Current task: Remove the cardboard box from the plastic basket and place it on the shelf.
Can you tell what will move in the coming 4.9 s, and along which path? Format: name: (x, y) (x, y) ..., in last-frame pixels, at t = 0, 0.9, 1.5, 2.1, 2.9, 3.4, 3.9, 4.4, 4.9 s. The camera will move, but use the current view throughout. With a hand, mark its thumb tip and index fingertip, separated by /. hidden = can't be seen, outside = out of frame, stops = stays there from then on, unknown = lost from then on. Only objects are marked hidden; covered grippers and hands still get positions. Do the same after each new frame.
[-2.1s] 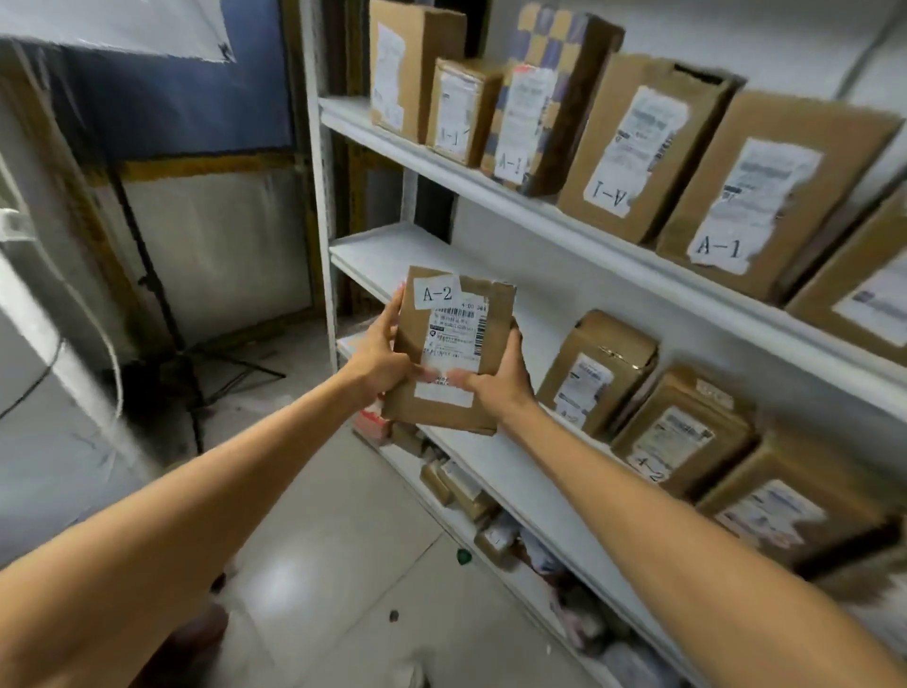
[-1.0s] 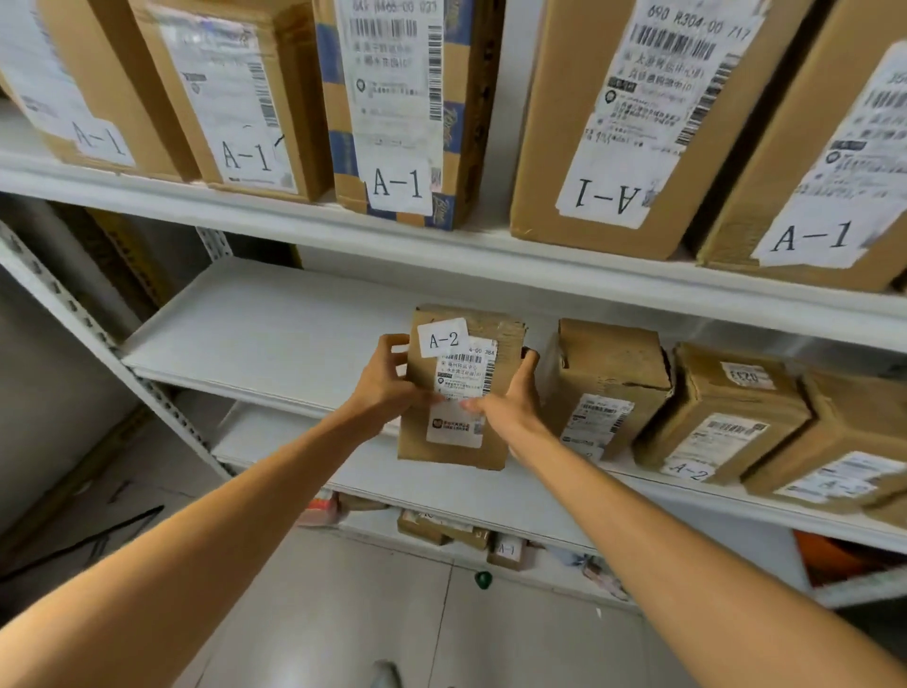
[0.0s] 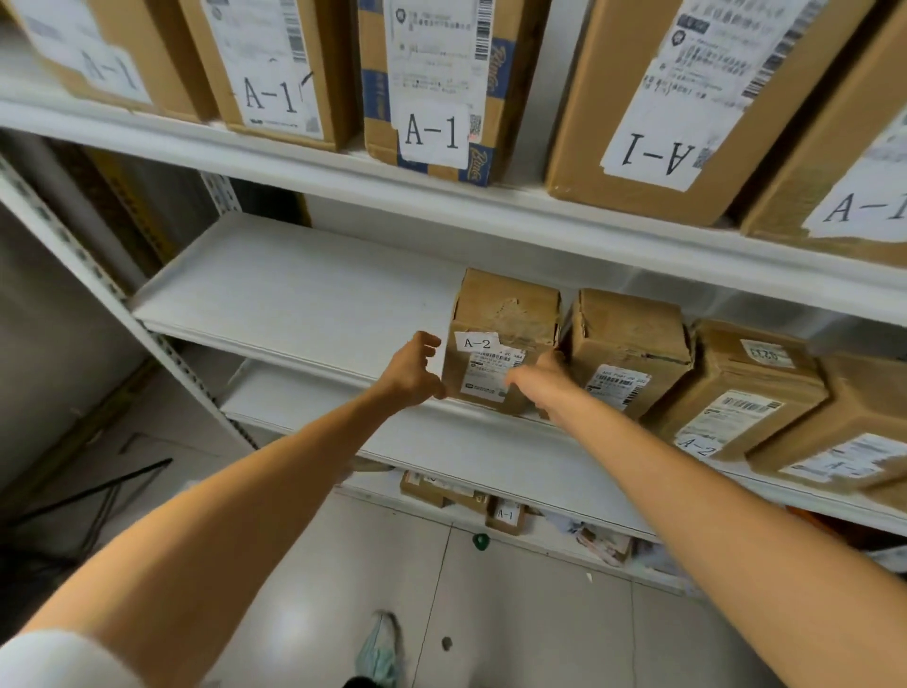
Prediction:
cardboard box with small A-2 sticker: (499, 340) (606, 461) stops
left hand: (447, 395)/(436, 344) outside unknown
right hand: (504, 384)/(543, 352) outside unknown

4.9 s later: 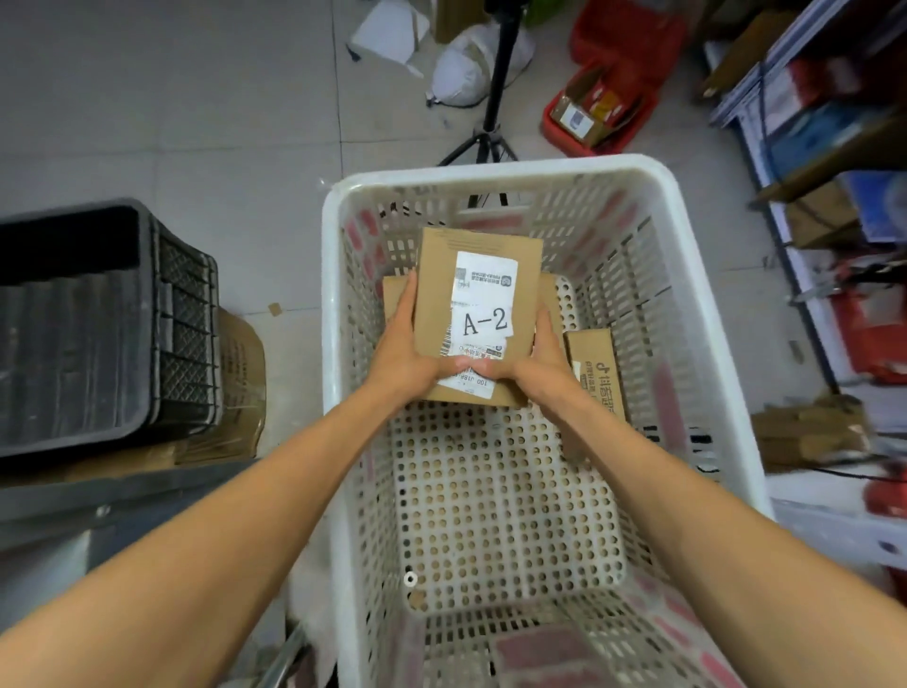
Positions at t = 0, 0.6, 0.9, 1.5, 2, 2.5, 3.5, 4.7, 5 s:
cardboard box with large A-2 label: (476, 315) (724, 385) outside hidden hidden hidden hidden hidden hidden
left hand: (479, 364)/(415, 275) (738, 580)/(612, 248) unknown
right hand: (472, 372)/(512, 302) (745, 549)/outside unknown

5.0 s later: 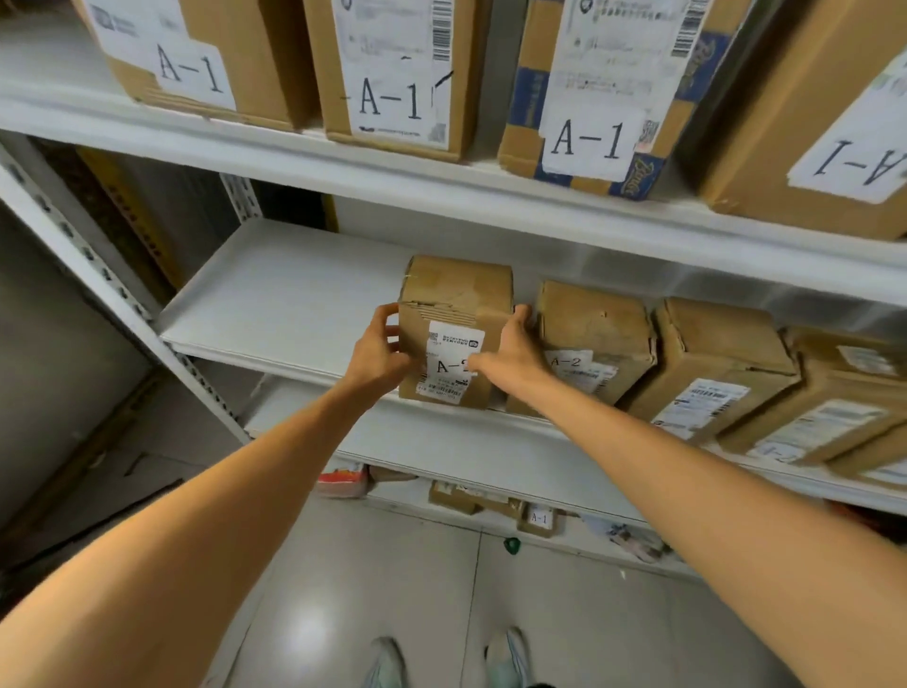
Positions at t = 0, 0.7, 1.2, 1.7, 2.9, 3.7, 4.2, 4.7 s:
cardboard box with large A-2 label: (453, 332) (462, 332) (486, 344) (526, 356) hidden hidden hidden hidden
left hand: (421, 367)/(409, 310) (446, 357)/(419, 310) (349, 347)/(341, 303) outside unknown
right hand: (468, 366)/(524, 304) (491, 356)/(539, 293) (456, 323)/(436, 299) (329, 660)/(278, 635) unknown

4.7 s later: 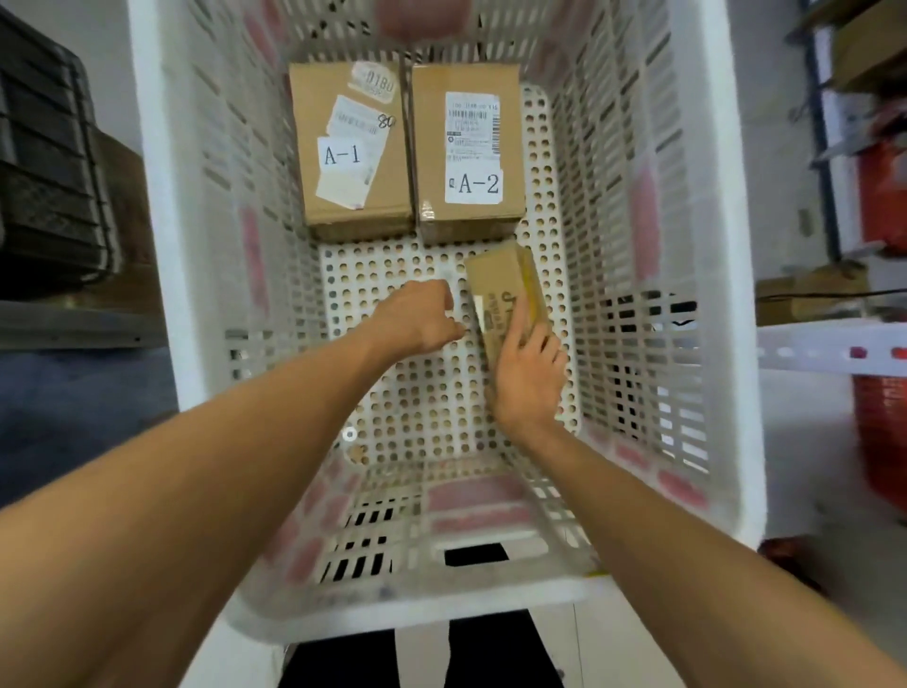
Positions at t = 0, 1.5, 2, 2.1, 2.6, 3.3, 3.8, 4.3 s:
narrow cardboard box with yellow tape: (510, 315) (471, 322) (471, 331) (488, 344) hidden hidden hidden hidden
left hand: (467, 325)/(451, 303) (390, 380)/(415, 348) (334, 332)/(354, 288) (310, 329)/(336, 265) unknown
right hand: (486, 377)/(530, 294) (448, 336)/(502, 290) (508, 344)/(547, 246) (545, 360)/(592, 228) unknown

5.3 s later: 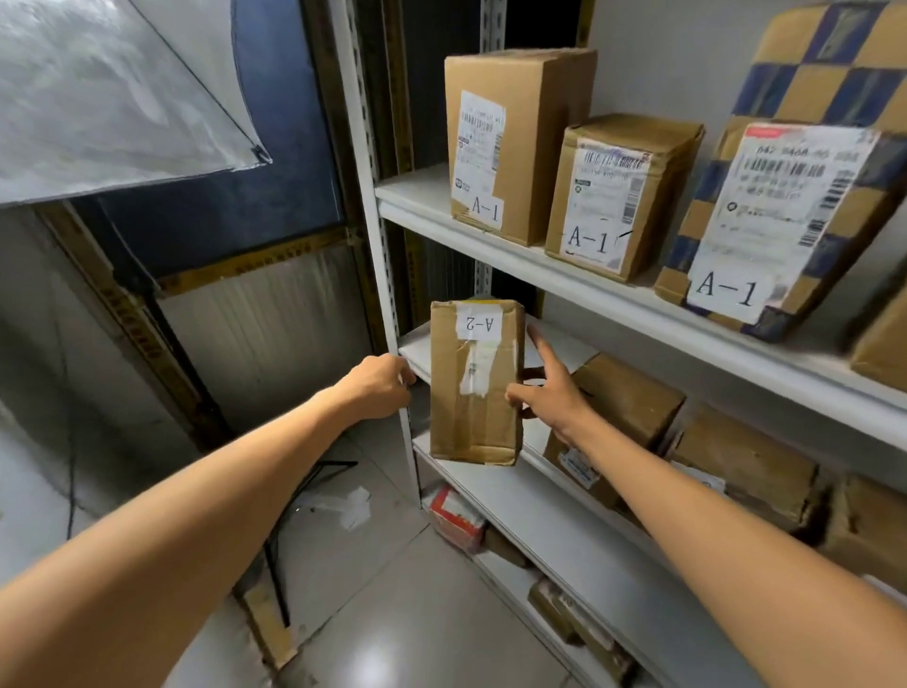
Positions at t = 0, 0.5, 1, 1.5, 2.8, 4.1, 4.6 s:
narrow cardboard box with yellow tape: (476, 382) (484, 356) (506, 353) (500, 344) (532, 372) hidden hidden
left hand: (404, 395)/(414, 378) (429, 369)/(435, 349) (432, 362)/(436, 343) (429, 342)/(441, 325) (164, 546)/(166, 502) unknown
right hand: (501, 390)/(524, 325) (490, 394)/(525, 339) (521, 373)/(542, 352) (506, 347)/(533, 307) (301, 488)/(280, 447) unknown

